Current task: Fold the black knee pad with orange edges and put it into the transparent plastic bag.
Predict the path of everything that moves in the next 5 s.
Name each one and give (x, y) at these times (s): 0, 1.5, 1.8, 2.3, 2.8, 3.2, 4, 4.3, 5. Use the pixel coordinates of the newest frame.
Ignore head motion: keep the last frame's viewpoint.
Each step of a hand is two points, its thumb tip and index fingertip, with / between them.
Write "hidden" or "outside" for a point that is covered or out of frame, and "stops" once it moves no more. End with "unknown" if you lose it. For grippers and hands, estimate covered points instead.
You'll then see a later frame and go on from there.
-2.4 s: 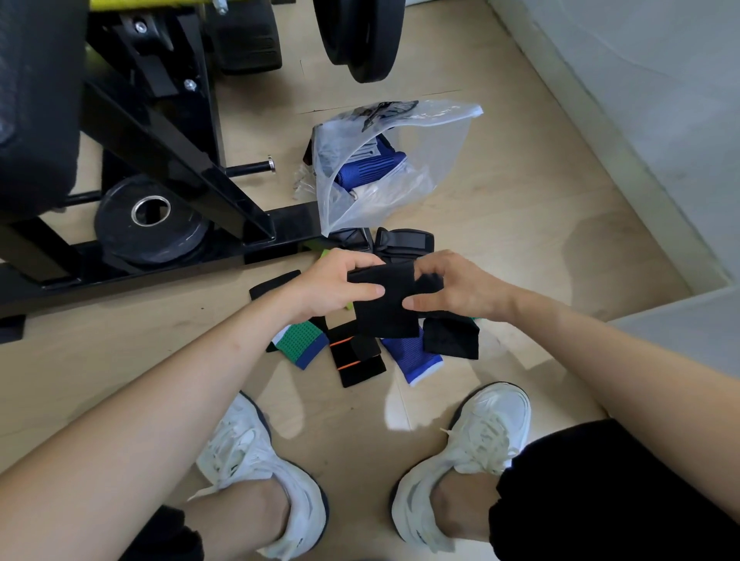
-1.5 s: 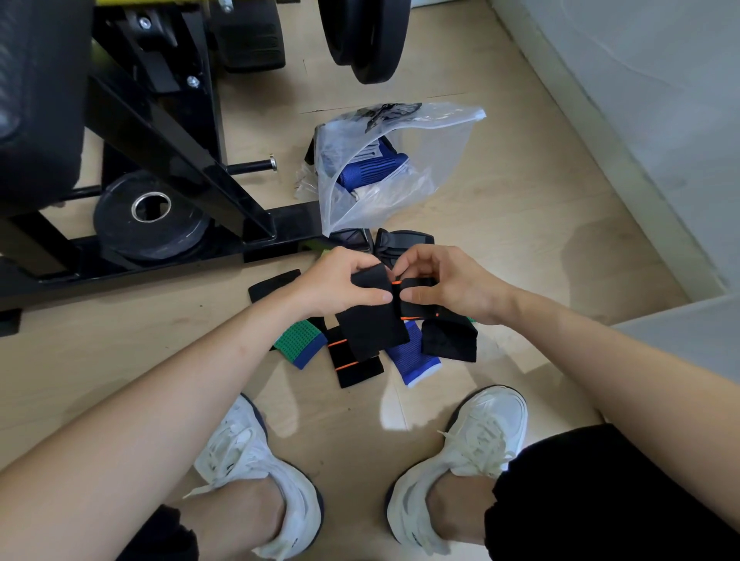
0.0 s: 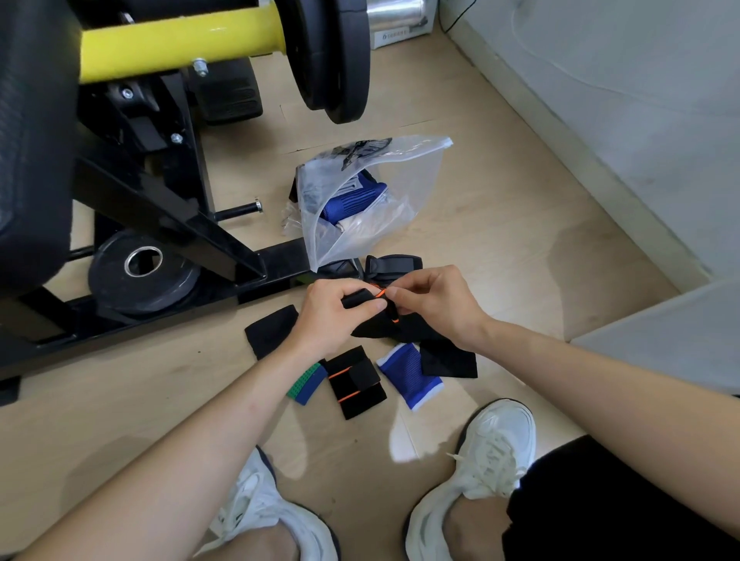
black knee pad with orange edges: (372, 312) (350, 301) (354, 309) (344, 308) (349, 296) (377, 285) (378, 264) (388, 251) (385, 261)
left hand: (382, 302)/(385, 292) (342, 284)/(345, 287) (352, 291)/(353, 291) (338, 268)/(327, 298) (349, 285)/(347, 276) (379, 286)/(373, 270) (386, 278)/(387, 264) (391, 288)/(396, 274) (370, 269)/(368, 269)
right hand: (392, 290)/(388, 292) (444, 281)/(438, 287) (435, 268)/(427, 273) (382, 291)/(381, 299) (370, 324)/(363, 328) (399, 275)/(399, 275) (390, 257)/(389, 257) (407, 252)/(389, 253) (397, 262)/(381, 262)

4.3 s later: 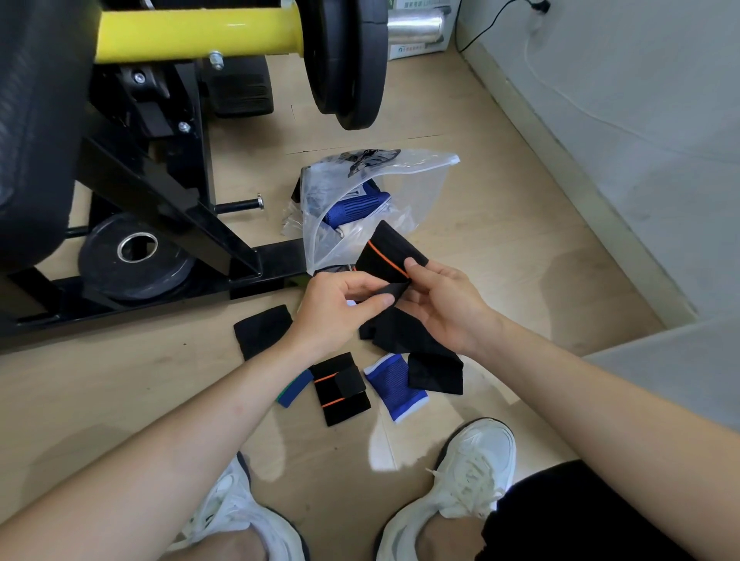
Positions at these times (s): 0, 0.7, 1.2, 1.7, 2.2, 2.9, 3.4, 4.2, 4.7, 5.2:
black knee pad with orange edges: (387, 261) (383, 271) (382, 282) (395, 346) (403, 376) (383, 341) (376, 299) (355, 200) (359, 204) (347, 176)
black knee pad with orange edges: (340, 389) (340, 389) (340, 389) (340, 389) (343, 392) (372, 355) (369, 285) hidden hidden hidden
transparent plastic bag: (370, 202) (370, 202) (370, 202) (370, 202) (370, 202) (370, 202) (370, 202) (372, 193) stops
left hand: (387, 298)/(393, 285) (368, 277)/(365, 278) (380, 304)/(366, 263) (346, 358)/(343, 353) (341, 394)/(324, 365) (356, 327)/(367, 331) (357, 280)/(348, 267) (304, 157)/(329, 161) (333, 176)/(347, 109) (332, 186)/(349, 130)
right hand: (406, 264)/(388, 263) (395, 273)/(379, 271) (390, 295)/(392, 274) (408, 353)/(416, 347) (414, 374)/(410, 367) (396, 335)/(398, 333) (397, 299)/(385, 270) (354, 205)/(368, 185) (364, 215)/(376, 193) (339, 211)/(341, 191)

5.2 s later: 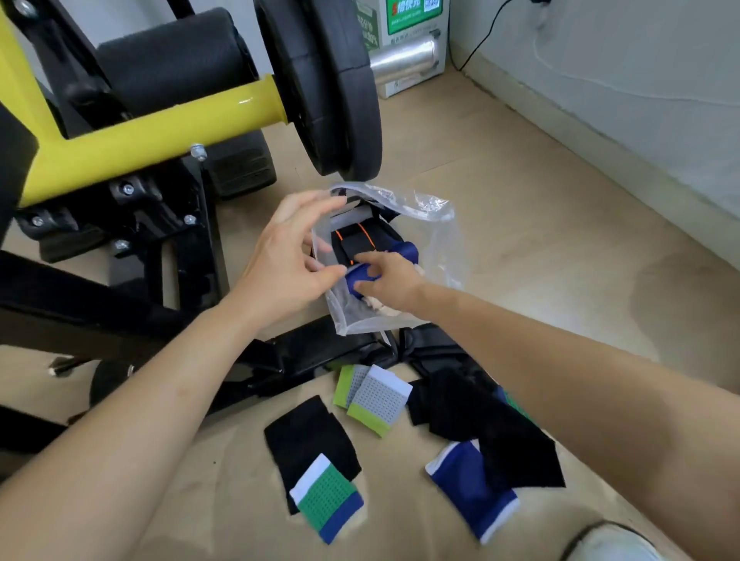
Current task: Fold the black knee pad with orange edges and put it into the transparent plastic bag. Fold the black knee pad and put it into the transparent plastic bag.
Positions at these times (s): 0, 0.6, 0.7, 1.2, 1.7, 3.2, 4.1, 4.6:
black knee sleeve: (488, 426) (473, 416) (477, 423) (463, 484) (414, 483) (443, 502) stops
black knee sleeve: (310, 440) (310, 440) (310, 440) (310, 440) (310, 440) (311, 450) (403, 429) (450, 435)
green wristband with blue and white ends: (325, 497) (325, 497) (325, 497) (325, 497) (325, 497) (428, 413) (444, 491) (444, 491)
left hand: (341, 268)/(348, 200) (426, 439)/(430, 406) (435, 446)/(429, 402) (413, 499)/(417, 475) (369, 469)/(363, 464) (329, 497)/(325, 466) (379, 412)/(378, 404) (428, 462)/(425, 422)
right hand: (358, 285)/(356, 260) (491, 442)/(483, 393) (487, 438)/(475, 415) (491, 520)/(468, 486) (472, 528)/(462, 474) (456, 433)/(457, 411) (412, 434)/(396, 426) (448, 408)/(430, 404)

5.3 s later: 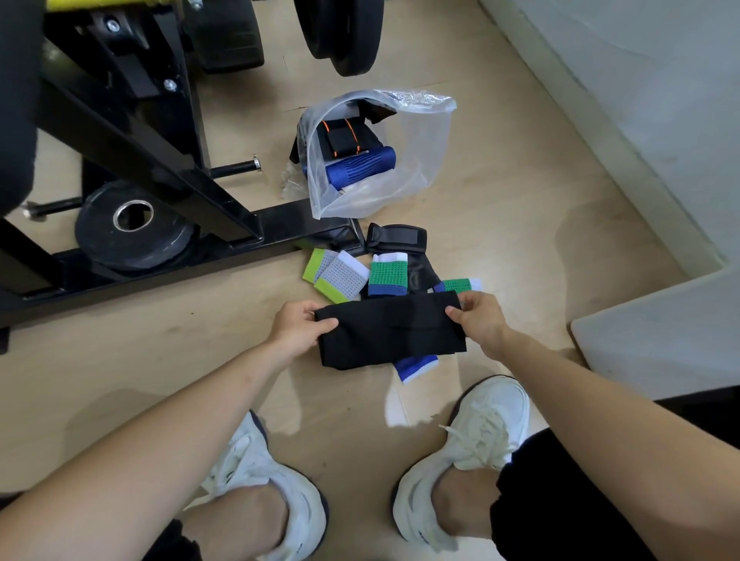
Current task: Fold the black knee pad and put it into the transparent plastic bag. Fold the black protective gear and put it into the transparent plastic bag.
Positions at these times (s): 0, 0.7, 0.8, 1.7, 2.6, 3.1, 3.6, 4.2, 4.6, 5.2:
transparent plastic bag: (372, 150) (372, 150) (372, 150) (372, 150) (372, 150) (372, 150) (372, 150) (377, 143) (375, 149) (374, 167)
black knee sleeve: (391, 353) (389, 351) (387, 349) (379, 308) (376, 303) (377, 287) (398, 250) (351, 160) (354, 181) (364, 193)
black knee sleeve: (391, 327) (388, 342) (386, 343) (379, 303) (376, 297) (376, 283) (397, 248) (350, 158) (353, 178) (363, 190)
left hand: (334, 323)/(329, 317) (350, 346)/(340, 334) (352, 345)/(345, 336) (382, 293)/(376, 277) (369, 290)/(353, 278) (366, 287)/(359, 261) (366, 245)/(371, 225) (325, 151)/(332, 80) (323, 158)/(332, 86) (338, 200)/(341, 134)
right hand: (448, 313)/(447, 310) (433, 326)/(440, 310) (437, 323)/(446, 317) (393, 285)/(387, 279) (398, 286)/(397, 260) (395, 284)/(389, 260) (416, 240)/(422, 215) (357, 140)/(366, 123) (362, 183)/(358, 148) (370, 197)/(366, 190)

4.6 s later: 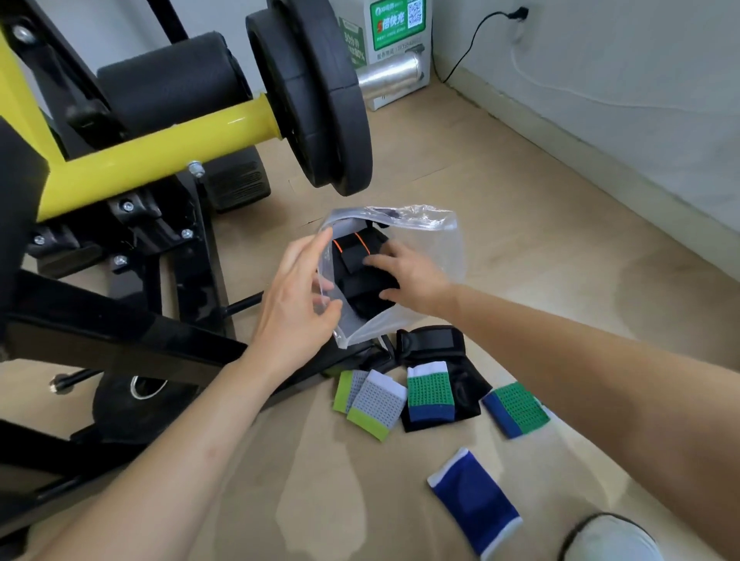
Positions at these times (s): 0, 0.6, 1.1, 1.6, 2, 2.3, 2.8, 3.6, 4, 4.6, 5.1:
transparent plastic bag: (387, 268) (390, 288) (394, 281) stops
black knee sleeve: (371, 293) (384, 307) (388, 300) stops
black knee sleeve: (370, 289) (383, 304) (386, 298) stops
green wristband with blue and white ends: (430, 391) (430, 391) (430, 391) (436, 395) (407, 440) (420, 465) (394, 491) stops
green wristband with logo: (517, 409) (517, 409) (515, 415) (535, 431) (545, 414) (516, 428) stops
black protective wrist guard: (439, 414) (439, 414) (439, 414) (439, 414) (439, 414) (439, 414) (438, 408) (453, 474) (445, 469) (401, 457) (397, 465)
black protective wrist guard: (430, 344) (430, 344) (430, 344) (430, 344) (430, 344) (430, 344) (430, 344) (430, 344) (430, 344) (426, 350) (473, 366)
left hand: (333, 298)/(331, 228) (356, 338)/(348, 272) (426, 454)/(429, 425) (439, 401)/(410, 375) (393, 432)/(382, 408) (419, 426)/(406, 403) (433, 406)/(423, 383) (423, 440)/(430, 415) (417, 445)/(410, 401) (418, 453)/(399, 426) (408, 451)/(383, 422)
right hand: (380, 297)/(370, 262) (392, 317)/(386, 306) (509, 413)/(495, 384) (523, 412)/(530, 403) (551, 390)/(541, 381) (524, 411)/(510, 399) (446, 366)/(447, 318) (427, 426)/(428, 408) (477, 447)/(441, 422) (426, 361)/(431, 326) (461, 374)/(472, 350)

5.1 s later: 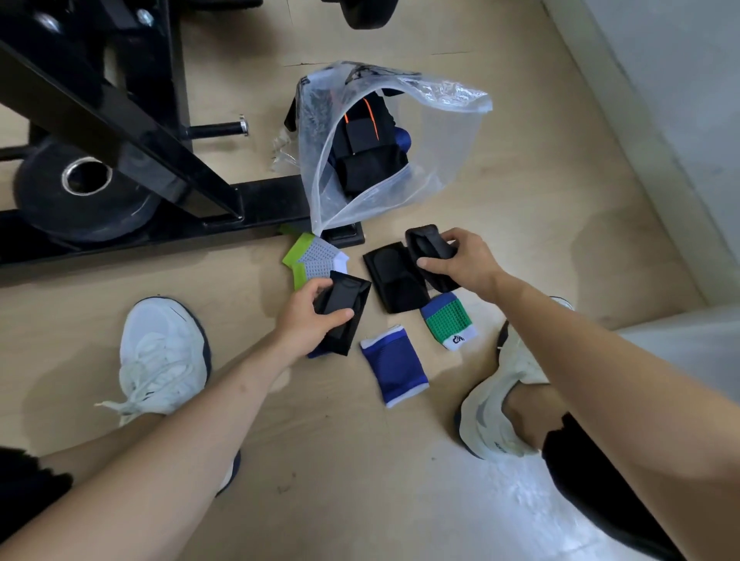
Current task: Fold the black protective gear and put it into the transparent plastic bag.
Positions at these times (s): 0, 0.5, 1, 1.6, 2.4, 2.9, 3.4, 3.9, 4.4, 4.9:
black protective wrist guard: (341, 312) (364, 321) (399, 276) hidden (558, 222) (569, 186) (543, 211) (493, 190) (546, 194) (506, 251)
black protective wrist guard: (434, 257) (431, 326) (483, 262) (626, 213) (573, 211) (508, 221) (482, 235) (533, 205) (528, 207) (518, 202)
left hand: (351, 313)/(334, 286) (358, 313)/(359, 290) (365, 255)/(388, 234) (422, 200)/(511, 164) (447, 204)/(444, 201) (438, 230)/(471, 176) (460, 205)/(450, 194) (417, 215)/(425, 152) (442, 164)/(418, 187) (454, 202)/(463, 220)
right hand: (420, 261)/(437, 244) (432, 326)/(434, 302) (496, 258)/(487, 198) (646, 191)/(629, 138) (601, 197)/(597, 192) (553, 220)/(573, 179) (496, 251)/(500, 217) (545, 232)/(568, 160) (549, 234)/(562, 163) (545, 226)/(550, 165)

